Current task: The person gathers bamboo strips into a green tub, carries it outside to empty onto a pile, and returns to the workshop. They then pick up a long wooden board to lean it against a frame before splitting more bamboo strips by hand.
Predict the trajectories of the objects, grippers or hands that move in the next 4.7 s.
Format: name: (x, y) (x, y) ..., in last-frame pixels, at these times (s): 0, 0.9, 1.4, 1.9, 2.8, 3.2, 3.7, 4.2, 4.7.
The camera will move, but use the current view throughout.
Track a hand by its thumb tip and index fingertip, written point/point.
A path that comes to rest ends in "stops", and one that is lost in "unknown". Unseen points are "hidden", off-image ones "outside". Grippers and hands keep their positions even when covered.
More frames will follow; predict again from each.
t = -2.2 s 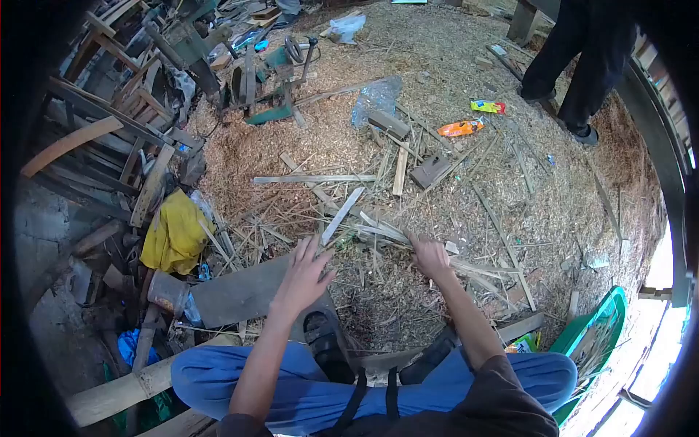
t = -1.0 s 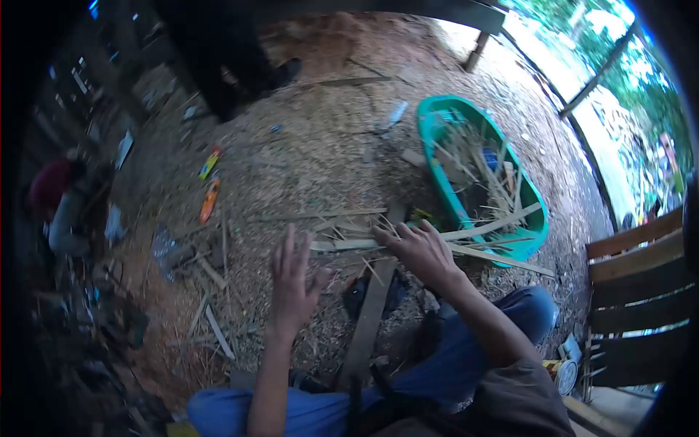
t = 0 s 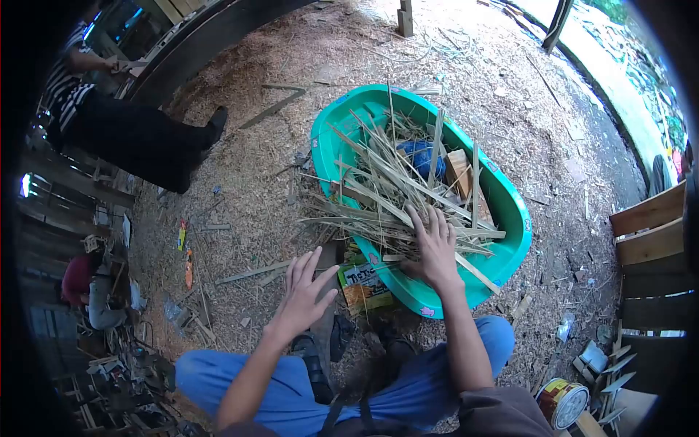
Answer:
green plastic tub: (421, 199) (421, 199) (421, 199) (421, 199) (421, 199) (421, 199) (421, 199) (420, 201) (378, 229)
bundle of bamboo strips: (406, 213) (401, 166) (403, 176) (401, 176) (406, 183) stops
left hand: (334, 293)/(334, 267) (337, 265)/(340, 242) (344, 269)/(347, 247) (350, 268)/(355, 246) (353, 270)/(358, 241) (350, 275)/(356, 249) (358, 280)/(368, 251) (365, 265)/(380, 260) (301, 265)/(289, 242)
right hand: (405, 261)/(412, 210) (432, 195)/(423, 167) (407, 218)/(408, 192) (411, 227)/(415, 195) (386, 253)/(393, 225) (378, 259)/(380, 235) (433, 278)/(449, 246) (397, 312)/(405, 293) (436, 253)/(453, 221)

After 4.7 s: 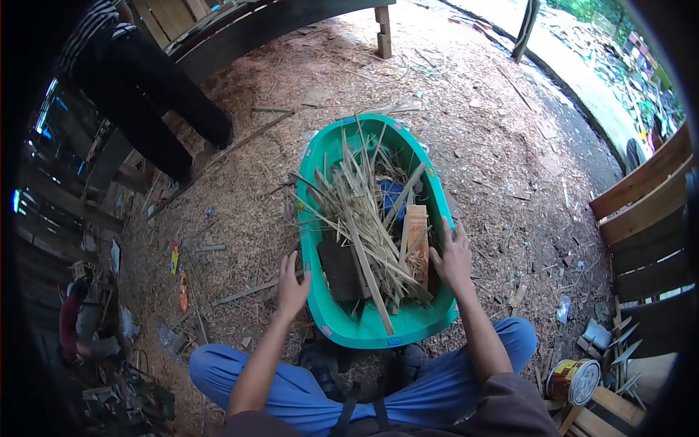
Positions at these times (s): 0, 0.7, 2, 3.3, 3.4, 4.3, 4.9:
green plastic tub: (376, 235) (378, 233) outside outside outside outside outside
left hand: (306, 273)/(293, 251) (308, 271)/(298, 248) outside outside outside outside outside
right hand: (434, 248)/(446, 216) (451, 248)/(448, 213) unknown

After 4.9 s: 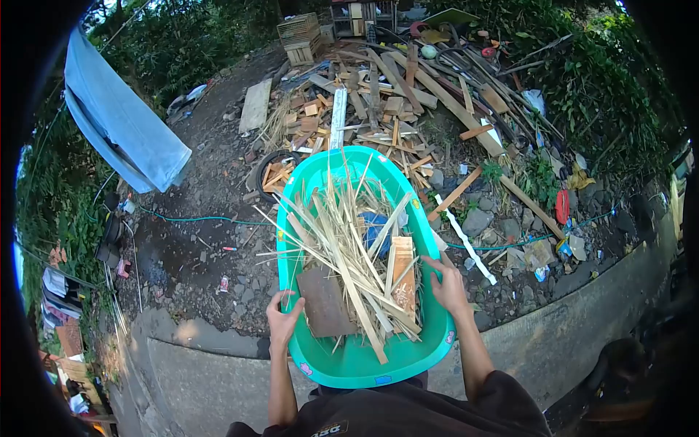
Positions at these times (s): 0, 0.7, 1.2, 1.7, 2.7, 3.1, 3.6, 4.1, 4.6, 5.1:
green plastic tub: (363, 271) (281, 158) (214, 133) (199, 119) (241, 103) (252, 109) stops
bundle of bamboo strips: (347, 253) (347, 253) (347, 253) (347, 253) (347, 253) (347, 253) (243, 106) (245, 102) (269, 103) (268, 106)
dark brown square board: (325, 302) (325, 302) (325, 302) (325, 302) (325, 302) (325, 302) (325, 302) (325, 302) (242, 113) (241, 114)
left hand: (303, 302)/(295, 297) (242, 177)/(242, 171) (185, 148)/(185, 144) (176, 130)/(175, 128) (224, 107)/(223, 107) (236, 117)/(235, 114) (234, 116)/(235, 111) (237, 115)/(238, 110) (246, 117)/(241, 110) (240, 114)/(238, 110)
right hand: (437, 275)/(424, 257) (309, 140)/(302, 133) (229, 115)/(225, 111) (208, 106)/(206, 104) (248, 97)/(247, 94) (260, 104)/(260, 101) (239, 114)/(244, 105) (244, 109)/(246, 101) (261, 109)/(263, 103) (251, 114)/(253, 110)

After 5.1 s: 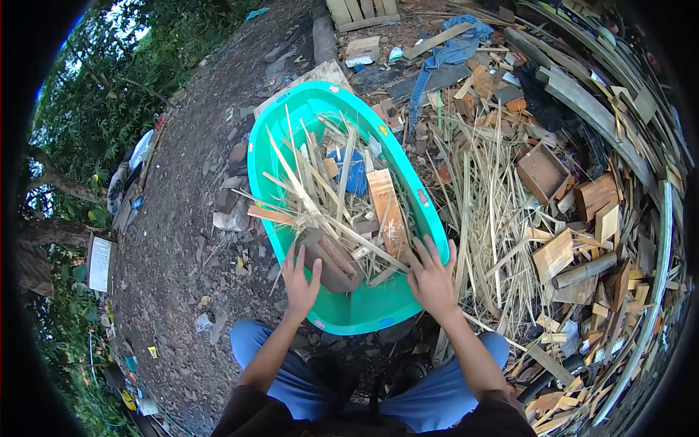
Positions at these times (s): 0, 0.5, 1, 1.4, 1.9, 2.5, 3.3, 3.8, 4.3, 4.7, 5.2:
dark brown square board: (330, 260) (323, 258) (350, 245) (494, 226) (553, 329) stops
wide orange wood block: (388, 213) (388, 213) (388, 213) (388, 213) (387, 210) (394, 207) (490, 189) (474, 209) (481, 252) stops
left hand: (321, 263)/(300, 242) (302, 249)/(297, 237) (311, 257)/(306, 241) (369, 273)/(372, 257) (357, 274)/(360, 258) (340, 272)/(344, 263) (365, 270)/(370, 264) (355, 272)/(360, 266) (323, 266)/(324, 258) (315, 265)/(317, 257) (312, 265)/(315, 256)
right hand: (411, 273)/(409, 249) (322, 275)/(334, 230) (341, 262)/(357, 220) (493, 233)/(524, 214) (386, 255)/(402, 224) (387, 247)/(379, 212) (483, 236)/(480, 199) (458, 242)/(455, 208) (355, 268)/(348, 220) (340, 260)/(347, 220) (337, 265)/(343, 228)

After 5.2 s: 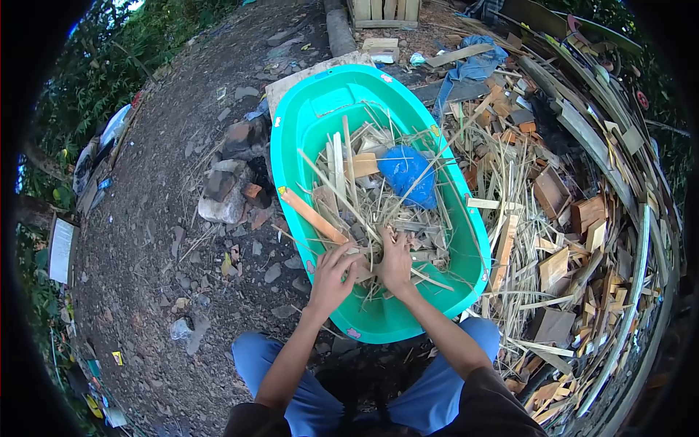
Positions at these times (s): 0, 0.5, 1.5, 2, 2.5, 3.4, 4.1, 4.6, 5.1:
blue plastic bag: (408, 176) (408, 176) (439, 153) (451, 160) (461, 166) stops
handful of bamboo and wood scraps: (380, 235) (377, 235) (429, 224) (546, 203) (526, 230) (523, 237) stops
bunch of orange and pale slats: (316, 217) (316, 217) (316, 217) (316, 217) (316, 217) (331, 220) (335, 223) (339, 225) (426, 182)
left hand: (355, 266)/(359, 256) (350, 266)/(353, 255) (384, 272)/(390, 250) (497, 263)/(502, 245) (401, 275)/(407, 265) (322, 263)/(330, 246) (314, 264)/(321, 250) (317, 259)/(322, 247) (367, 270)/(374, 259)
right hand: (369, 267)/(380, 226) (366, 270)/(370, 229) (430, 268)/(442, 235) (540, 240)/(558, 208) (509, 266)/(524, 236) (342, 273)/(348, 223) (329, 259)/(348, 227) (338, 264)/(349, 240) (449, 231)/(447, 199)

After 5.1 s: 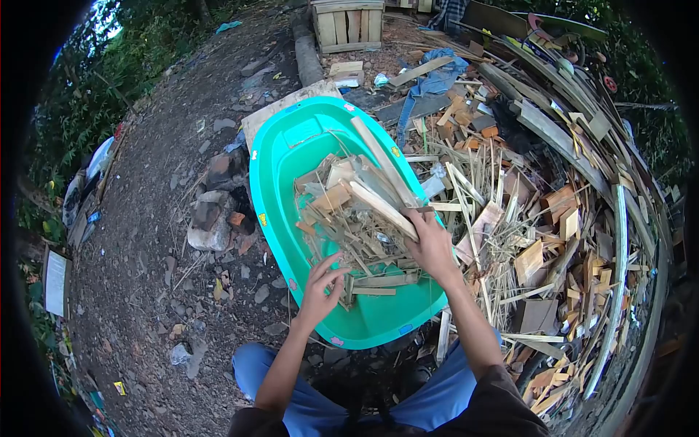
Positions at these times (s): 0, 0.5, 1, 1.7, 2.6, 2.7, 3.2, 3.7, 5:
green plastic tub: (349, 223) (349, 223) (349, 223) (369, 206) (497, 142) (497, 145) (487, 143) (498, 54) hidden
bunch of orange and pale slats: (391, 197) (484, 179) (484, 179) (484, 179) hidden hidden hidden hidden hidden
left hand: (342, 279)/(347, 270) (370, 290)/(373, 283) (313, 281)/(313, 267) (309, 223)/(289, 186) (567, 232)/(563, 185) (553, 241)/(564, 196) (491, 248)/(492, 243) (545, 88)/(553, 88) unknown
right hand: (410, 238)/(404, 210) (433, 265)/(439, 241) (367, 346)/(355, 308) (392, 335)/(381, 311) (601, 153)/(605, 152) (604, 155)/(615, 149) (591, 204)/(588, 180) (649, 76)/(634, 52) unknown

